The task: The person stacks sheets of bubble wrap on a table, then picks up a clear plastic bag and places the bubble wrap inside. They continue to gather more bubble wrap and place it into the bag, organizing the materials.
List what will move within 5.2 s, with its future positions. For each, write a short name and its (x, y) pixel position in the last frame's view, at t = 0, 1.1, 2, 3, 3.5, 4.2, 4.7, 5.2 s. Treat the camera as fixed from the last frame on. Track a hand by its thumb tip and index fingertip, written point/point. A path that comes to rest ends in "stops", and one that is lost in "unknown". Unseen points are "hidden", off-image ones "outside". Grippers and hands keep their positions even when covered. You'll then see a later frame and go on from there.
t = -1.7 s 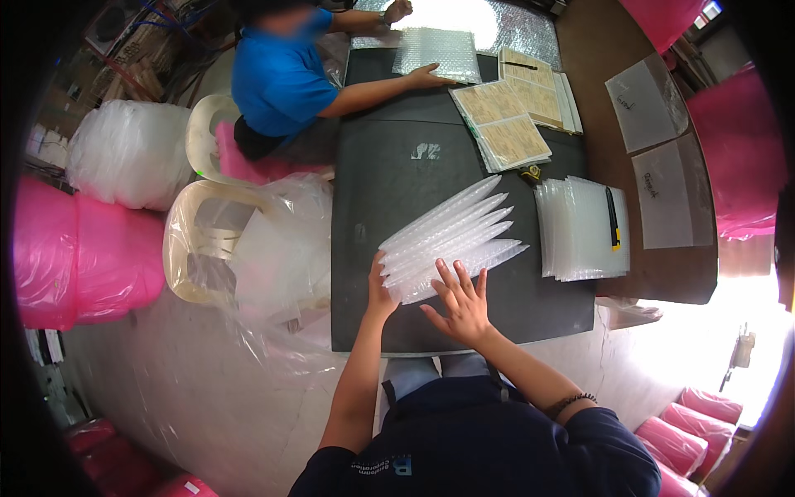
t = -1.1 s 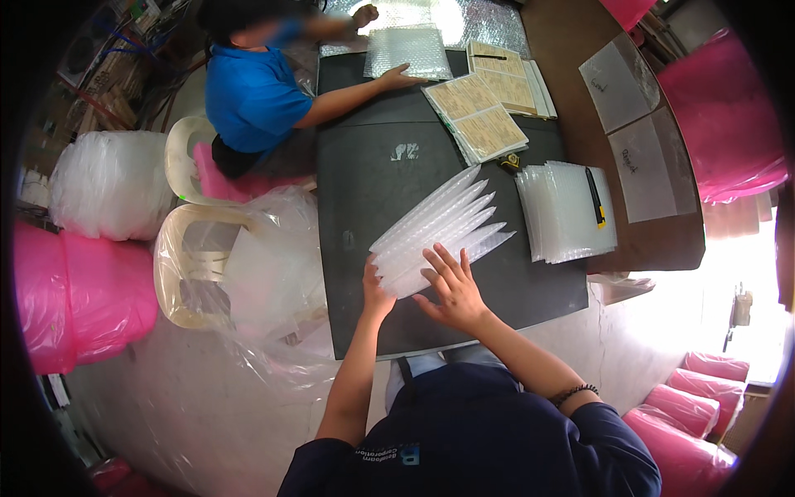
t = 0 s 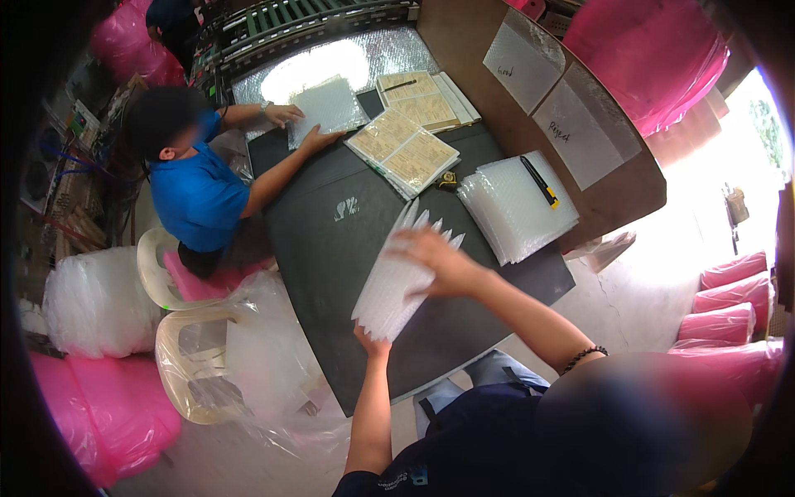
stack of bubble wrap sheets: (400, 273) (531, 204) (528, 201) (542, 190) stops
black and yellow utility knife: (539, 181) (601, 260) (551, 166) (554, 172) stops
stack of bubble wrap sheets: (267, 358) (267, 358) (267, 358) (267, 358) (267, 358) (261, 351) (243, 381) (383, 310)
left hand: (394, 321)/(375, 312) (526, 217)/(503, 209) (523, 217)/(485, 212) (321, 383)/(321, 376) (271, 375)/(301, 384) (263, 346)/(287, 368) (257, 408)/(260, 398) (388, 358)/(377, 348)
right hand: (412, 289)/(392, 253) (592, 286)/(603, 261) (549, 197)/(549, 172) (579, 222)/(560, 223) (557, 285)/(557, 294) (506, 276)/(529, 274) (489, 303)/(505, 287) (463, 226)/(460, 222)

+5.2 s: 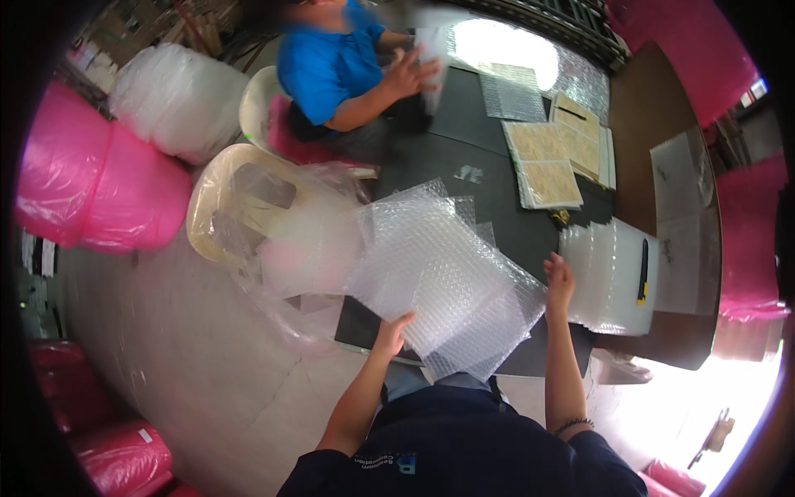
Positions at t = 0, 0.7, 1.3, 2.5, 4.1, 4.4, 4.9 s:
stack of bubble wrap sheets: (435, 276) (448, 286) (427, 300) (429, 323) (415, 329) (419, 318) (436, 325)
left hand: (409, 318)/(404, 303) (459, 338)/(455, 348) (360, 346)/(361, 335) (409, 334)/(394, 324) (394, 333)/(380, 315) (391, 331)/(372, 313) (382, 331)/(380, 318)
right hand: (552, 259)/(550, 253) (504, 317)/(502, 312) (486, 304)/(498, 284) (440, 379)/(446, 379) (543, 319)/(543, 318) (449, 353)/(463, 340) (499, 353)/(503, 340)

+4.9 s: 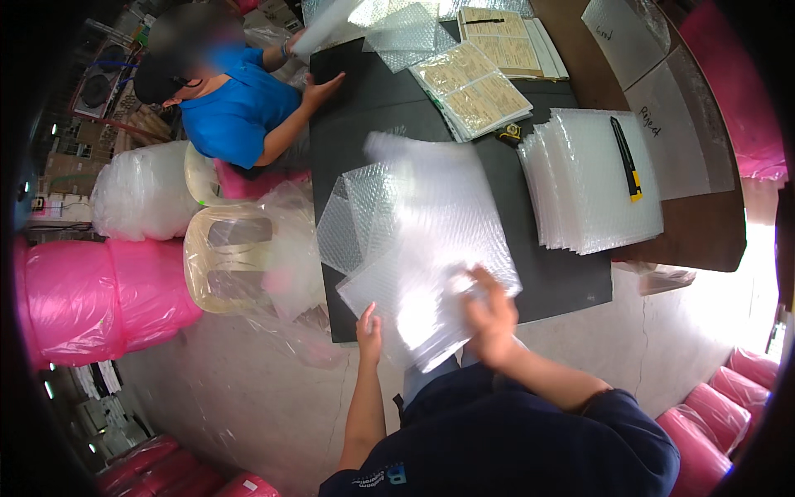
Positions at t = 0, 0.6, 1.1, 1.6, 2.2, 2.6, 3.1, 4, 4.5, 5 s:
stack of bubble wrap sheets: (410, 298) (422, 288) (424, 292) (413, 302) (413, 307) (415, 303) (417, 301) (416, 298) (419, 297) (421, 281)
single bubble wrap sheet: hidden hidden (412, 200) (417, 201) (434, 119) (365, 90) (332, 96) stops
single bubble wrap sheet: (370, 199) (370, 199) (370, 199) (370, 199) (370, 199) (370, 199) (373, 181) hidden hidden hidden
single bubble wrap sheet: (338, 229) (338, 229) (338, 229) (338, 229) (338, 229) (338, 229) (338, 229) (354, 215) (398, 165) hidden
left hand: (374, 317)/(371, 305) (382, 310)/(375, 300) (395, 307)/(379, 304) (392, 320)/(374, 312) (394, 324)/(376, 316) (396, 324)/(377, 316) (402, 318)/(372, 307) (399, 313)/(377, 302) (400, 314)/(377, 301) (392, 304)/(359, 292)
right hand: (467, 312)/(462, 299) (465, 241)/(488, 223) (522, 224)/(523, 226) (455, 229)/(461, 223) (483, 133)/(483, 128) (417, 128)/(433, 124) (446, 182)/(464, 163) (412, 208)/(425, 192) (458, 166)/(456, 156) (422, 337)/(413, 313)

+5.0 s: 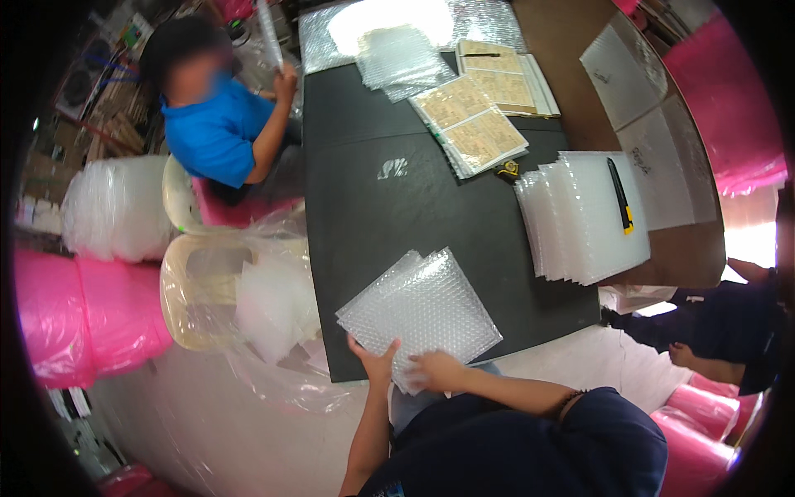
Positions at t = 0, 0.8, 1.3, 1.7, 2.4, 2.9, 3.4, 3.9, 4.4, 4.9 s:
stack of bubble wrap sheets: (420, 317) (440, 283) (456, 273) (459, 269) (464, 272) (465, 269) (466, 271) (467, 271) (470, 270) (471, 276)
left hand: (392, 341)/(354, 331) (404, 300)/(401, 280) (417, 301)/(410, 271) (424, 299)/(417, 271) (426, 300)/(424, 285) (428, 301)/(416, 274) (419, 294)/(417, 274) (413, 288)/(420, 274) (407, 278)/(423, 268) (404, 283)/(420, 272)
right hand: (425, 372)/(415, 349) (484, 294)/(519, 266) (475, 326)/(474, 296) (475, 324)/(476, 295) (478, 328)/(480, 301) (478, 324)/(480, 303) (478, 322)/(480, 309) (476, 321)/(480, 312) (476, 311)/(476, 277) (483, 311)/(475, 289)

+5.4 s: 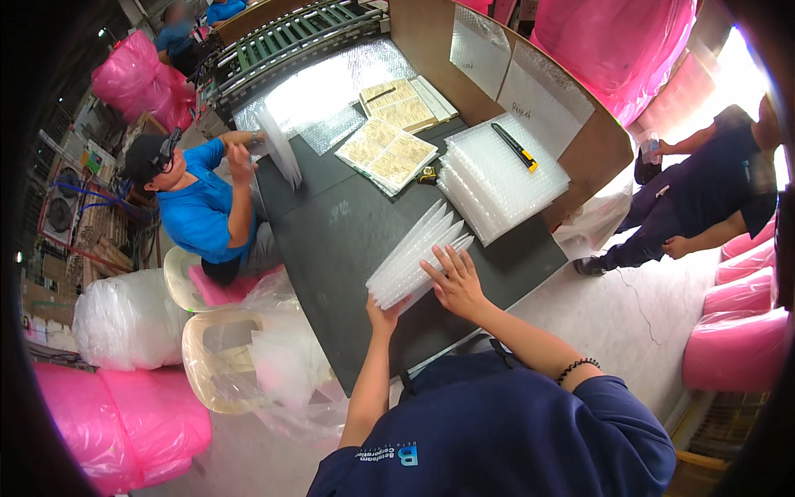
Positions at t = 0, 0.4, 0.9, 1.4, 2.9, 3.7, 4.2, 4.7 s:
stack of bubble wrap sheets: (416, 257) (421, 260) (417, 257) (418, 258) (421, 304) (398, 304) (398, 304) (410, 304)
single bubble wrap sheet: hidden hidden hidden hidden (294, 354) (399, 261) (437, 293) hidden
left hand: (402, 293)/(389, 279) (396, 295)/(388, 283) (398, 294)/(387, 281) (387, 292)/(385, 279) (305, 380)/(287, 388) (376, 337)/(353, 331) (374, 327)/(353, 326) (400, 332)/(376, 337)
right hand: (438, 286)/(421, 262) (445, 300)/(435, 277) (432, 291)/(423, 269) (426, 284)/(407, 259) (429, 337)/(414, 301) (428, 261)/(420, 256) (434, 271)/(424, 268) (427, 280)/(435, 251)

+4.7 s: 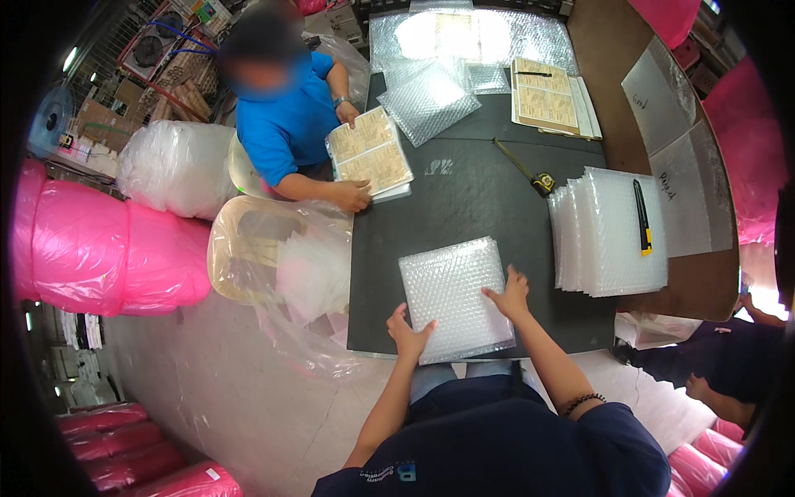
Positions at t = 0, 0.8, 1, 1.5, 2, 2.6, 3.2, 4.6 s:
black and yellow utility knife: (642, 217) (642, 217) (642, 217) (642, 217) (642, 217) (642, 217) (642, 217) (621, 317)
stack of bubble wrap sheets: (456, 299) (435, 279) (455, 295) (457, 296) (452, 297) (473, 286) (462, 269) (602, 227)
left hand: (431, 319)/(405, 309) (355, 297)/(364, 286) (357, 275)/(358, 263) (568, 480)/(551, 490) (421, 292)/(388, 277) (434, 319)/(428, 286) (430, 316)/(429, 287) (557, 190)/(556, 175)
right hand: (486, 287)/(508, 263) (508, 290)/(504, 291) (509, 302)/(503, 305) (494, 295)/(504, 268) (479, 300)/(499, 282) (502, 309)/(504, 274) (526, 311)/(538, 270) (625, 290)/(618, 293)

